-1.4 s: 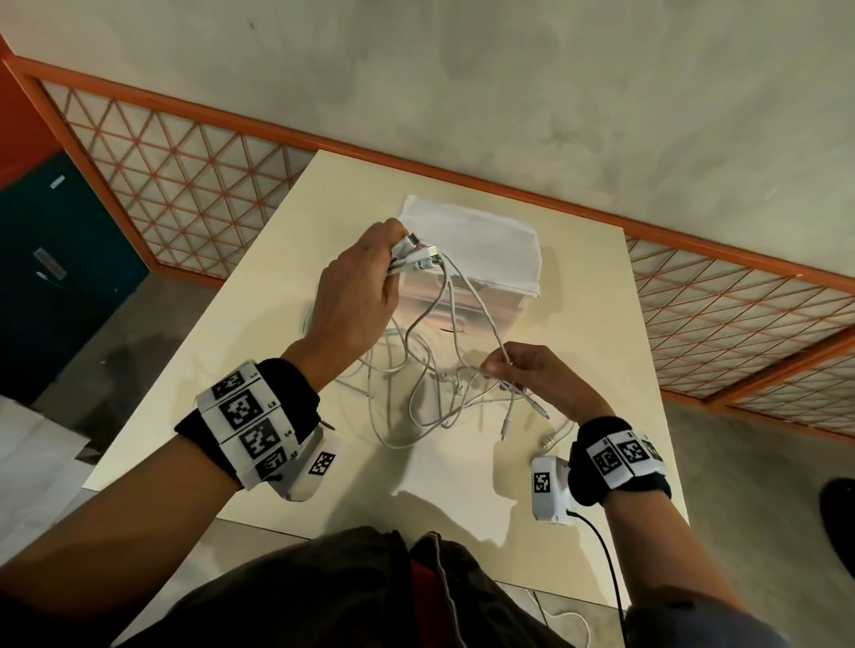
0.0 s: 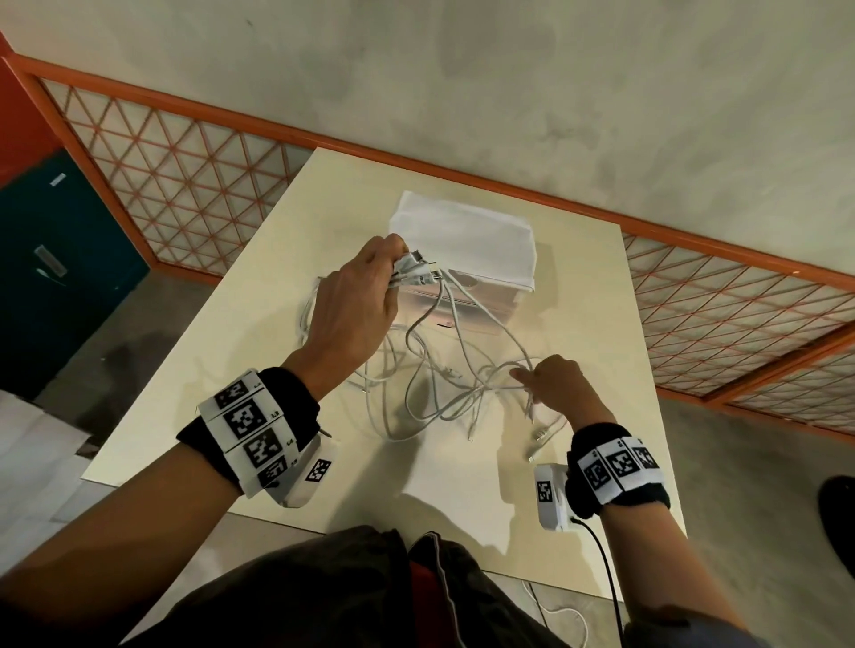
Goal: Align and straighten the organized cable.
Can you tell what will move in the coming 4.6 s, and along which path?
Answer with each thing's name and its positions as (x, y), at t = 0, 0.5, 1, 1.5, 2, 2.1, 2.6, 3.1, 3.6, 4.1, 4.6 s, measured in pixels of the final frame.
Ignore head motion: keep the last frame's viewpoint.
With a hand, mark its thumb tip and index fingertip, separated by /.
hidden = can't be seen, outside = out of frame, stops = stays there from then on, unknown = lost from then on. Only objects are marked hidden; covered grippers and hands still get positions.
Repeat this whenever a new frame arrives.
bundle of white charging cables: (438, 347) (436, 349) (435, 352) (435, 346) (432, 338) (431, 334) (427, 331) (433, 337) (428, 349) (451, 368) (442, 434)
left hand: (386, 280)/(402, 265) (381, 281)/(391, 264) (385, 281)/(396, 264) (377, 278)/(386, 260) (385, 267)/(398, 251) (385, 263)/(398, 248) (389, 253)/(397, 242) (395, 264)/(411, 249) (379, 271)/(390, 263) (389, 326)/(407, 313) (403, 466)/(399, 478)
right hand: (511, 369)/(538, 397) (510, 370)/(525, 369) (520, 341)/(525, 351) (518, 344)/(510, 356) (519, 360)/(487, 351) (512, 346)/(490, 335) (494, 369)/(494, 329) (438, 318)/(439, 326) (494, 327)/(490, 343) (535, 364)/(531, 408) (535, 488)/(561, 498)

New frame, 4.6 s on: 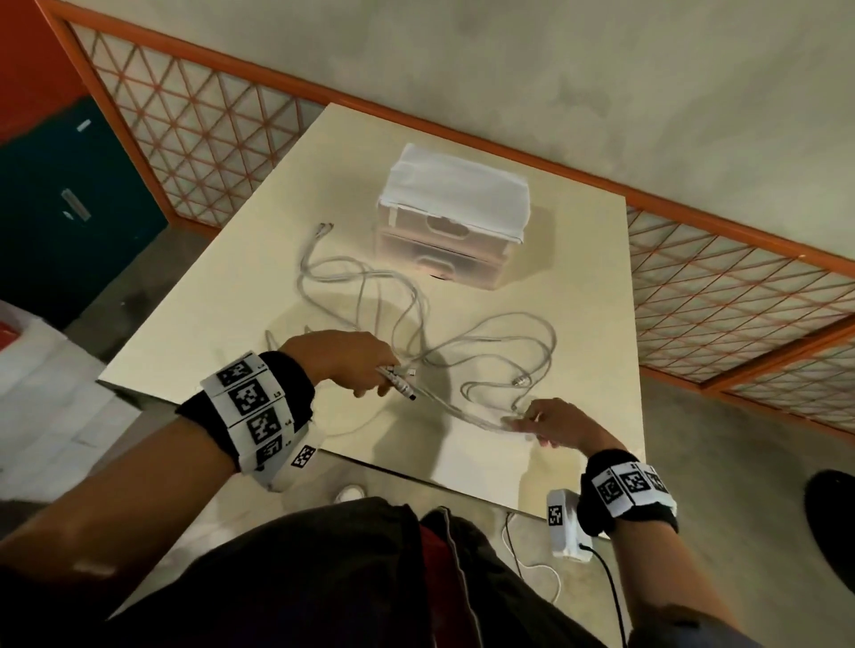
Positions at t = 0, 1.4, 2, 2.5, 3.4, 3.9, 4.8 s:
bundle of white charging cables: (421, 363) (404, 308) (371, 290) (377, 281) (416, 290) (408, 284) (418, 269)
left hand: (380, 382)/(376, 392) (410, 238)/(410, 273) (393, 178)/(398, 225) (374, 171)/(366, 200) (358, 209)/(337, 205) (347, 229)/(348, 240) (373, 208)/(365, 207)
right hand: (505, 422)/(528, 434) (418, 228)/(425, 231) (353, 306)/(352, 285) (381, 303)/(417, 301) (419, 290)/(438, 316) (416, 284)/(446, 304) (481, 259)/(473, 265)

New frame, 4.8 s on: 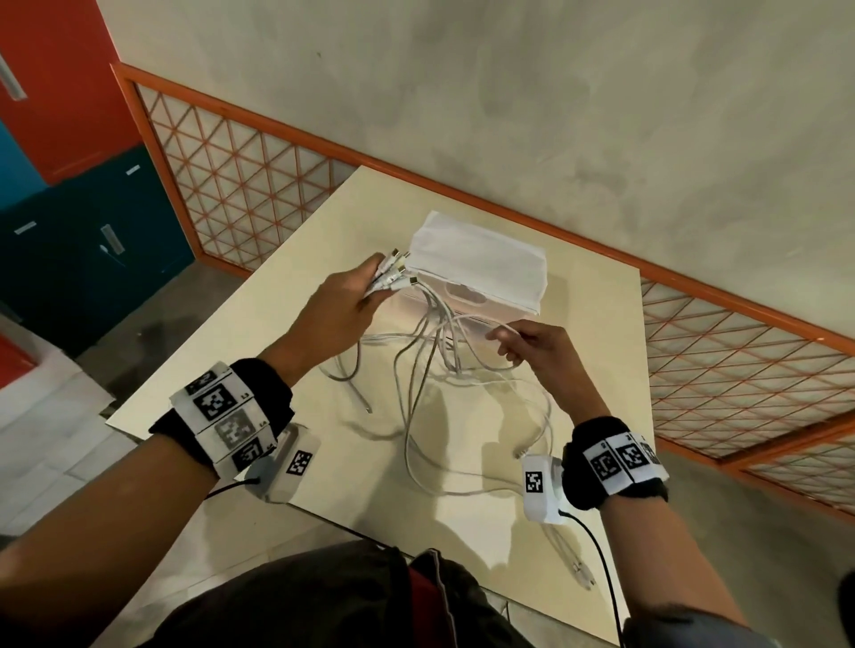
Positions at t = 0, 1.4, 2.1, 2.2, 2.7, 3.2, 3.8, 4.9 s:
bundle of white charging cables: (436, 341) (433, 348) (422, 357) (423, 354) (435, 347) (415, 329) (420, 347) (436, 360)
left hand: (397, 282)/(389, 279) (361, 273)/(360, 266) (383, 252)/(389, 234) (398, 262)/(403, 243) (365, 238)/(369, 210) (309, 305)/(299, 306) (418, 329)/(431, 327) (404, 323)/(377, 338)
right hand: (499, 333)/(490, 338) (510, 344)/(511, 336) (485, 401)/(517, 356) (455, 369)/(476, 313) (428, 376)/(424, 387) (476, 321)/(475, 366) (423, 325)/(445, 357) (472, 341)/(471, 346)

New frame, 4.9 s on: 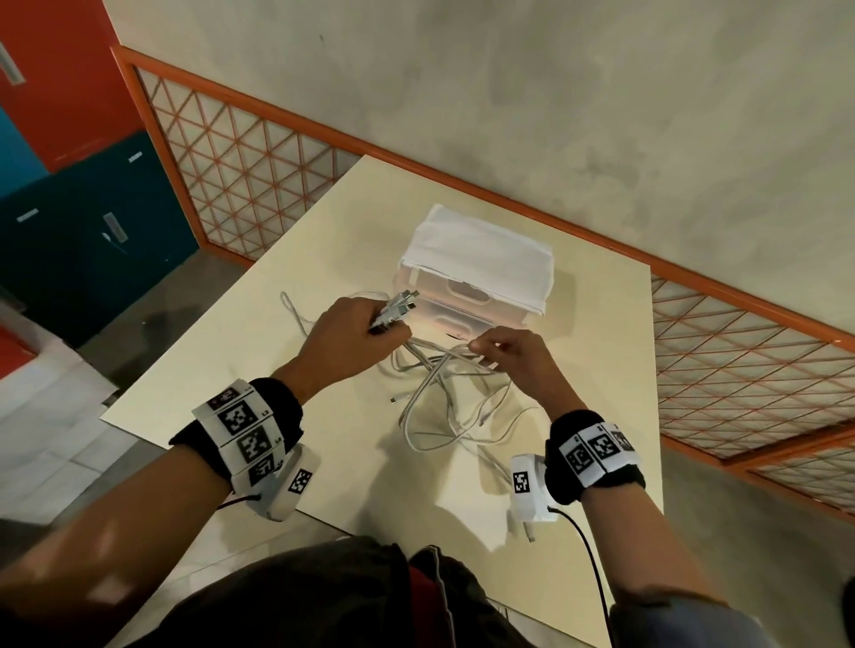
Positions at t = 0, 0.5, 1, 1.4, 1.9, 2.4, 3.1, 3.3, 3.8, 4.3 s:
bundle of white charging cables: (434, 363) (410, 368) (402, 375) (390, 369) (392, 303) (389, 352) (434, 345) (417, 348) (393, 396) (389, 412)
left hand: (401, 325)/(372, 340) (352, 303)/(321, 319) (362, 316)/(334, 330) (333, 309)/(306, 329) (300, 289)/(289, 319) (376, 284)/(387, 282) (387, 257)/(378, 279) (386, 275)/(376, 289) (359, 341)/(314, 356) (372, 384)/(329, 391)
right hand: (473, 342)/(472, 349) (535, 380)/(534, 399) (453, 352)/(455, 342) (393, 399)/(409, 406) (460, 322)/(469, 336) (429, 309)/(435, 343) (463, 410)/(464, 408) (466, 418)/(468, 379) (508, 426)/(496, 420) (525, 371)/(505, 379)

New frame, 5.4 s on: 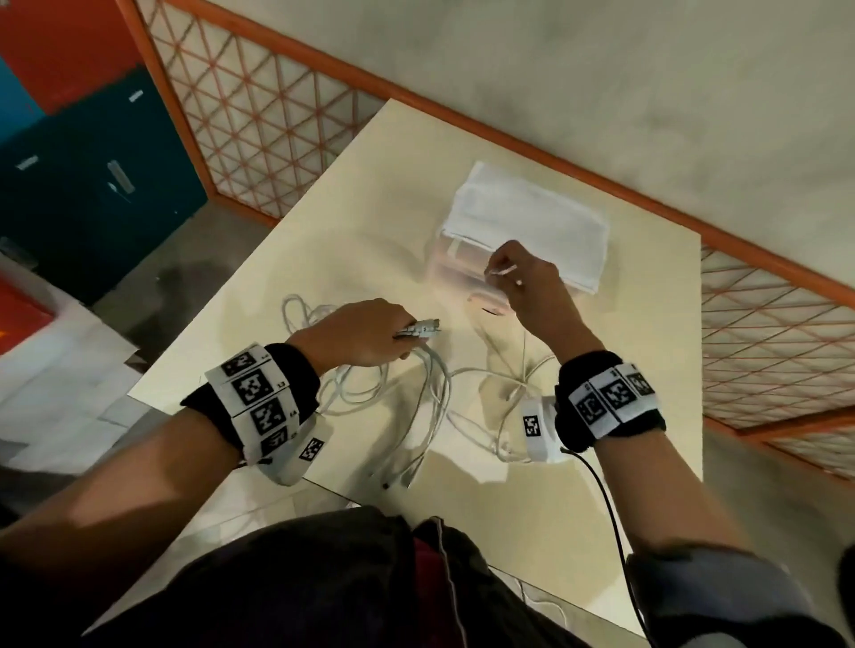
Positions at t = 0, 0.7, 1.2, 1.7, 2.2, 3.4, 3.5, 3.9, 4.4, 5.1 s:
bundle of white charging cables: (430, 371) (458, 392) (436, 397) (456, 401) (453, 403) (450, 405) (452, 401) (453, 403) (446, 420) (448, 410)
left hand: (422, 338)/(401, 352) (499, 292)/(500, 301) (439, 205)/(446, 256) (516, 297)/(520, 265) (428, 200)/(414, 204) (424, 224)/(404, 222) (423, 227)/(403, 223) (423, 267)/(406, 287) (426, 377)/(393, 368) (454, 353)/(427, 353)
right hand: (494, 277)/(494, 274) (492, 268)/(504, 259) (503, 342)/(501, 372) (535, 339)/(529, 351) (543, 368)/(545, 389) (596, 369)/(584, 375) (614, 358)/(604, 359) (600, 383)/(599, 380) (604, 382)/(600, 386) (577, 354)/(579, 352)

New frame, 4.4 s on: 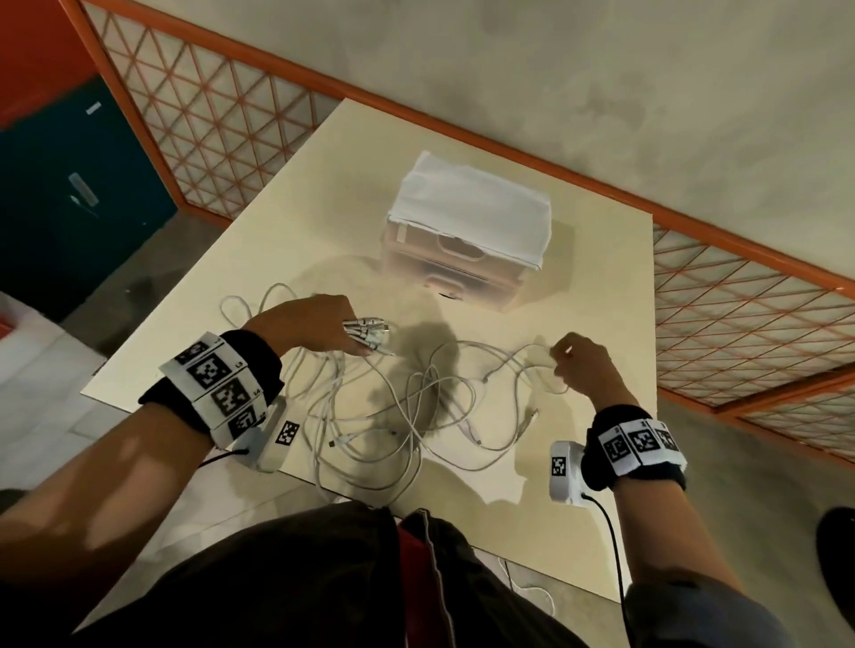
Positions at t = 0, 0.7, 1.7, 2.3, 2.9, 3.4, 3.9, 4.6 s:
bundle of white charging cables: (398, 398) (401, 389) (417, 373) (417, 376) (412, 369) (405, 361) (406, 337) (395, 337)
left hand: (373, 354)/(337, 347) (399, 331)/(374, 333) (449, 265)/(453, 281) (453, 270)/(470, 278) (453, 264)/(468, 275) (451, 257)/(471, 271) (454, 249)/(471, 279) (446, 252)/(455, 281)
right hand: (553, 353)/(550, 358) (526, 329)/(528, 327) (465, 244)/(479, 242) (472, 252)/(472, 229) (463, 249)/(459, 228) (465, 235)/(463, 219) (458, 234)/(449, 220) (457, 218)/(480, 208)

